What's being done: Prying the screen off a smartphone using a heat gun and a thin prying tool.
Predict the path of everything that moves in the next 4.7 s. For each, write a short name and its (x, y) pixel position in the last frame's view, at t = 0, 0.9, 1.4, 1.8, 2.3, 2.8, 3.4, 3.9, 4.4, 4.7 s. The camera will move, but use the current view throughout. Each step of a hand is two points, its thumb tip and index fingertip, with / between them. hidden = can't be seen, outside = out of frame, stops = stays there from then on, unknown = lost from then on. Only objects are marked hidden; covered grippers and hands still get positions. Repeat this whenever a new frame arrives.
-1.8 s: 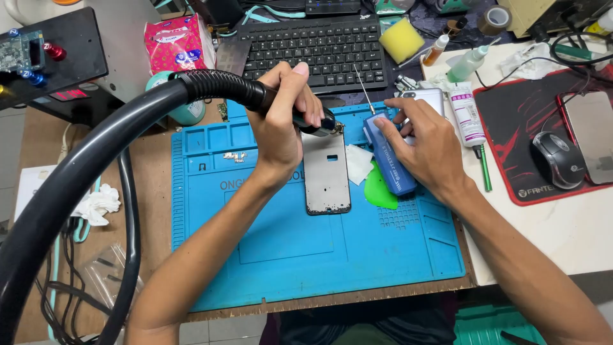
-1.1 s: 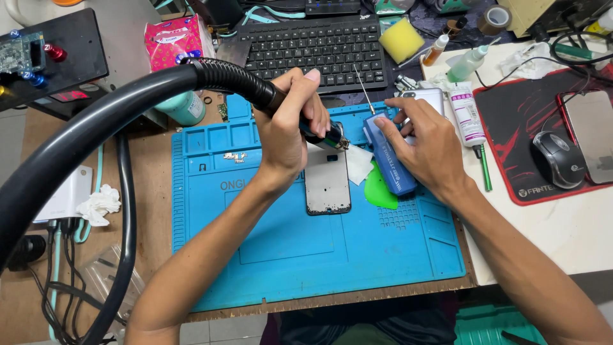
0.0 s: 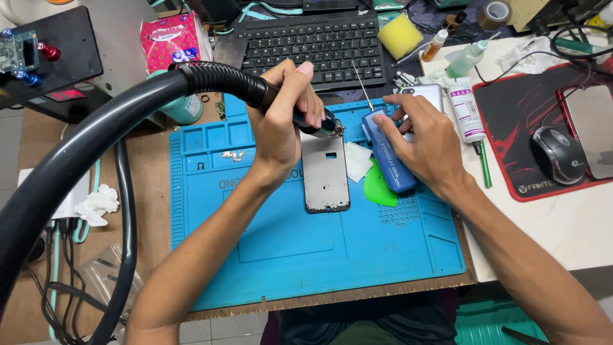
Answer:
left hand: (312, 68)/(298, 109) (301, 63)/(293, 103) (300, 62)/(292, 103) (298, 62)/(292, 102) (304, 64)/(295, 105) (311, 67)/(298, 107) (316, 71)/(304, 112) (320, 74)/(304, 115) (317, 71)/(303, 114) (314, 68)/(300, 110)

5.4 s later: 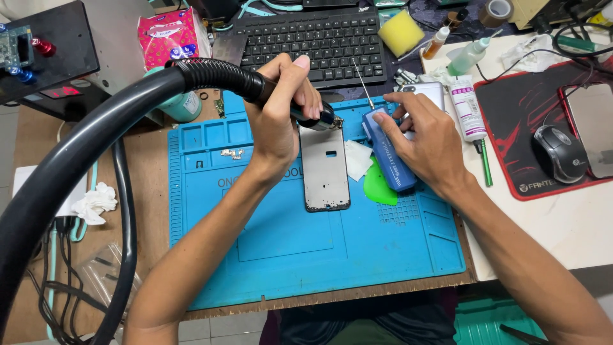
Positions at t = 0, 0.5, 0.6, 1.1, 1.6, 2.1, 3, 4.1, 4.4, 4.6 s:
black hot air gun with hose: (294, 104) (292, 101) (291, 100) (296, 105) (300, 110) (302, 115) (231, 57) outside outside outside
left hand: (308, 61)/(296, 103) (302, 59)/(294, 99) (299, 58)/(293, 98) (307, 63)/(296, 103) (319, 69)/(307, 110) (320, 69)/(310, 117) (113, 20)/(226, 34) unknown
right hand: (378, 115)/(386, 101) (379, 116)/(387, 100) (379, 116)/(387, 101) (378, 116)/(387, 101) (378, 116)/(387, 102) (378, 116)/(387, 101) (330, 185)/(333, 180) outside/(133, 335) (206, 304)/(207, 277) (225, 300)/(225, 271)

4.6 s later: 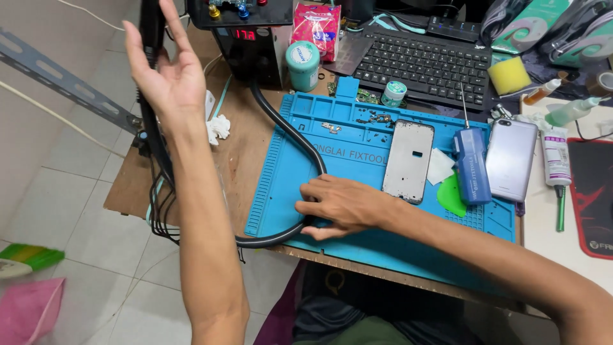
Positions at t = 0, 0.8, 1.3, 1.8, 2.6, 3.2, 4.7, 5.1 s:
black hot air gun with hose: (151, 24) (197, 38) (204, 38) stops
gray phone frame with black rim: (408, 161) (408, 161) (408, 161) (407, 161) (418, 144) (408, 107) (423, 120) (422, 119)
blue rotary tool with thin metal rod: (472, 166) (472, 166) (472, 166) (469, 148) (527, 139) (528, 141) (521, 148) (519, 149)
left hand: (122, 28)/(145, 22) (180, 57)/(196, 55) (221, 73)/(229, 77) (419, 154)/(400, 111) (436, 136)/(428, 117) (421, 111)/(414, 78) (433, 124)/(433, 94) (432, 122)/(431, 94)
right hand: (303, 233)/(308, 212) (313, 231)/(314, 209) (448, 161)/(460, 141) (458, 155)/(484, 127) (515, 133)/(522, 114) (507, 148)/(531, 117) (504, 155)/(525, 129) (501, 159)/(521, 130)

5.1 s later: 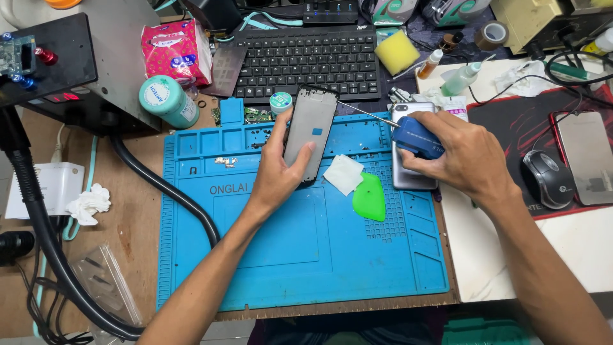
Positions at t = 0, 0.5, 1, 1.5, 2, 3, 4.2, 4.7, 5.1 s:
gray phone frame with black rim: (309, 135) (308, 134) (308, 134) (308, 134) (308, 134) (317, 125) (276, 120) (277, 111) (264, 106)
blue rotary tool with thin metal rod: (418, 138) (415, 141) (416, 142) (415, 143) (415, 141) (428, 128) (418, 143) (415, 146) (406, 150)
left hand: (313, 142)/(305, 108) (311, 142)/(300, 105) (311, 141)/(302, 105) (311, 141)/(299, 105) (312, 140)/(300, 105) (320, 148)/(309, 109) (250, 104)/(255, 103) (269, 115)/(271, 109) (275, 117)/(261, 107)
right hand: (401, 154)/(413, 118) (399, 159)/(407, 123) (399, 160)/(409, 124) (399, 162)/(408, 125) (398, 157)/(409, 123) (410, 139)/(423, 104) (394, 155)/(410, 116) (393, 161)/(408, 119) (387, 166)/(397, 128)

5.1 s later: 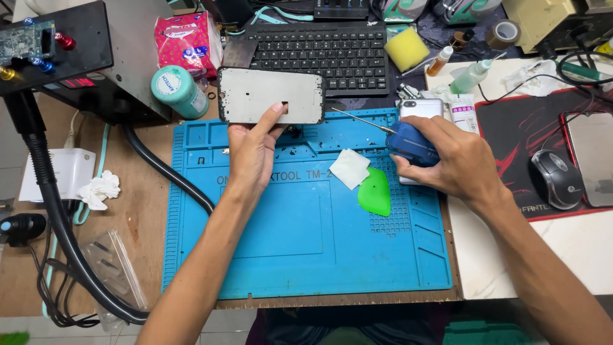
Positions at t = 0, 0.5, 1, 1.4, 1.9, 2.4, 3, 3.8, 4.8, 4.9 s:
gray phone frame with black rim: (271, 96) (269, 96) (270, 97) (267, 99) (279, 104) (279, 103) (277, 101) (273, 99) (272, 100) (296, 121)
left hand: (282, 107)/(269, 97) (286, 110)/(281, 99) (285, 109)/(283, 102) (283, 107)/(276, 96) (294, 116)/(290, 101) (294, 115)/(288, 100) (290, 112)/(282, 96) (289, 112)/(282, 97) (273, 102)/(254, 84) (291, 114)/(272, 92)

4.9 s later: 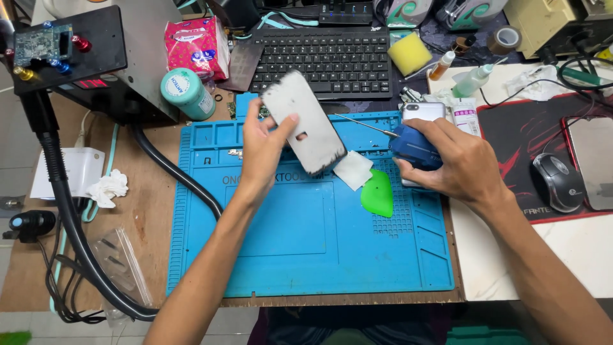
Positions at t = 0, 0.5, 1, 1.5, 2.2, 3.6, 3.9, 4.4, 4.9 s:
gray phone frame with black rim: (303, 123) (331, 157) (331, 162) stops
blue rotary tool with thin metal rod: (415, 148) (414, 148) (407, 152) (408, 154) (405, 156) (429, 162) (429, 163) (427, 163) (424, 161)
left hand: (297, 116)/(278, 95) (327, 144)/(310, 134) (329, 135)/(331, 125) (323, 136)/(332, 134) (319, 138)/(329, 138) (339, 185)/(339, 191) (339, 190)/(341, 196) (336, 192)/(335, 192) (340, 175)/(339, 175)
right hand: (397, 161)/(405, 122) (395, 162)/(404, 123) (390, 170)/(398, 129) (391, 173)/(398, 132) (389, 174)/(396, 133) (410, 176)/(420, 141) (410, 180)/(420, 145) (407, 182)/(416, 147) (405, 177)/(413, 142)

